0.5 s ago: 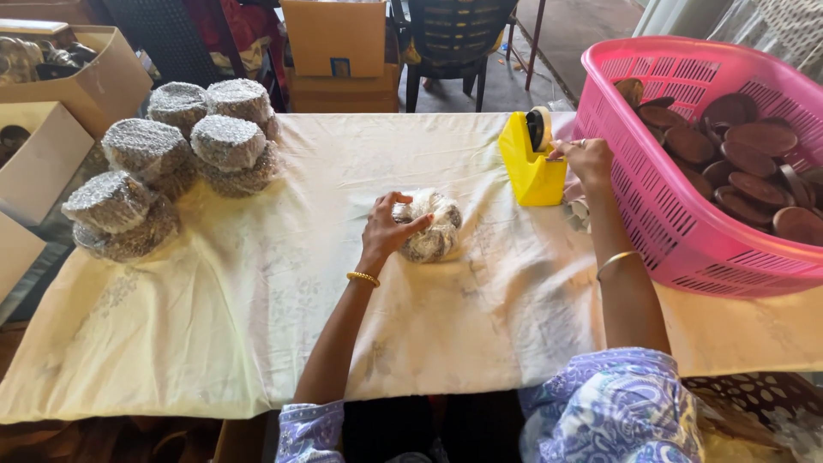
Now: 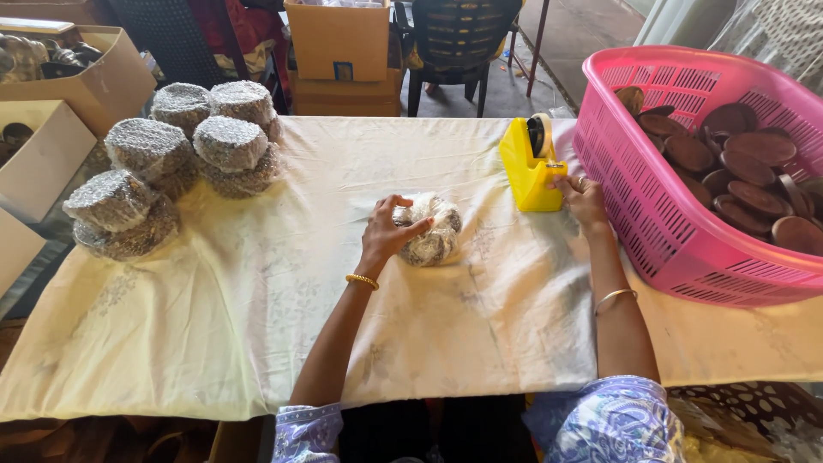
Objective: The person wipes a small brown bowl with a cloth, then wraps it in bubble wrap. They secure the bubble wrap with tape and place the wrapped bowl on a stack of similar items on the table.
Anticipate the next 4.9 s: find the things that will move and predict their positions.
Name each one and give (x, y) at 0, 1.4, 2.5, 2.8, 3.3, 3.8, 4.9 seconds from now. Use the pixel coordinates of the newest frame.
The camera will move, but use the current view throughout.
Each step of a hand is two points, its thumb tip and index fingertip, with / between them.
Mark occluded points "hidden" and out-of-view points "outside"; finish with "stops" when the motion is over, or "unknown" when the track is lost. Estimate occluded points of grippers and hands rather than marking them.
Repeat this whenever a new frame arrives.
bubble-wrapped brown bowl: (428, 230) (428, 230) (433, 230) (433, 229) (429, 229) (428, 227) (425, 208)
left hand: (433, 223)/(409, 206) (437, 229)/(410, 205) (434, 226)/(438, 208) (435, 223)/(436, 202) (428, 219)/(432, 196) (429, 218)/(411, 182) (422, 234)/(401, 184)
right hand: (556, 177)/(550, 183) (430, 209)/(451, 220) (453, 217)/(468, 236) (458, 223)/(463, 236) (457, 227)/(459, 233) (459, 239)/(459, 236) (454, 235)/(463, 209)

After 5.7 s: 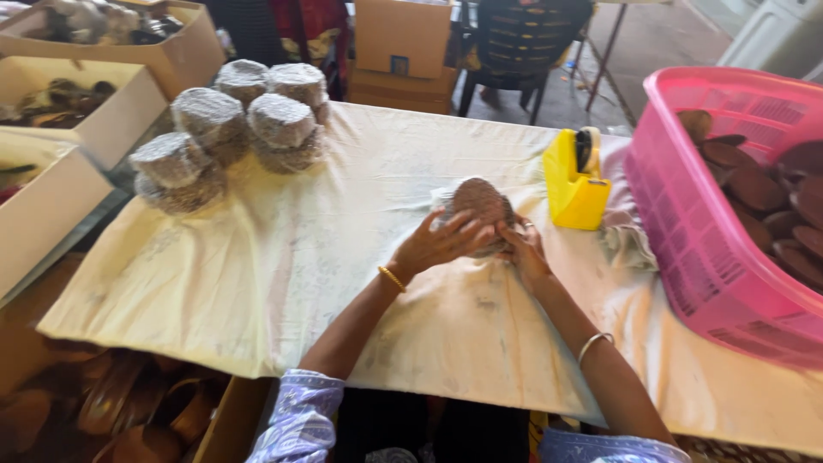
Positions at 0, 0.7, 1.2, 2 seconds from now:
bubble-wrapped brown bowl: (475, 215) (475, 202) (285, 183) (257, 186)
left hand: (469, 238)/(488, 228) (464, 212)/(455, 207) (302, 184)/(293, 207) (273, 186)/(265, 202)
right hand: (503, 224)/(507, 213) (514, 225)/(519, 217) (491, 240)/(501, 223) (485, 243)/(488, 233)

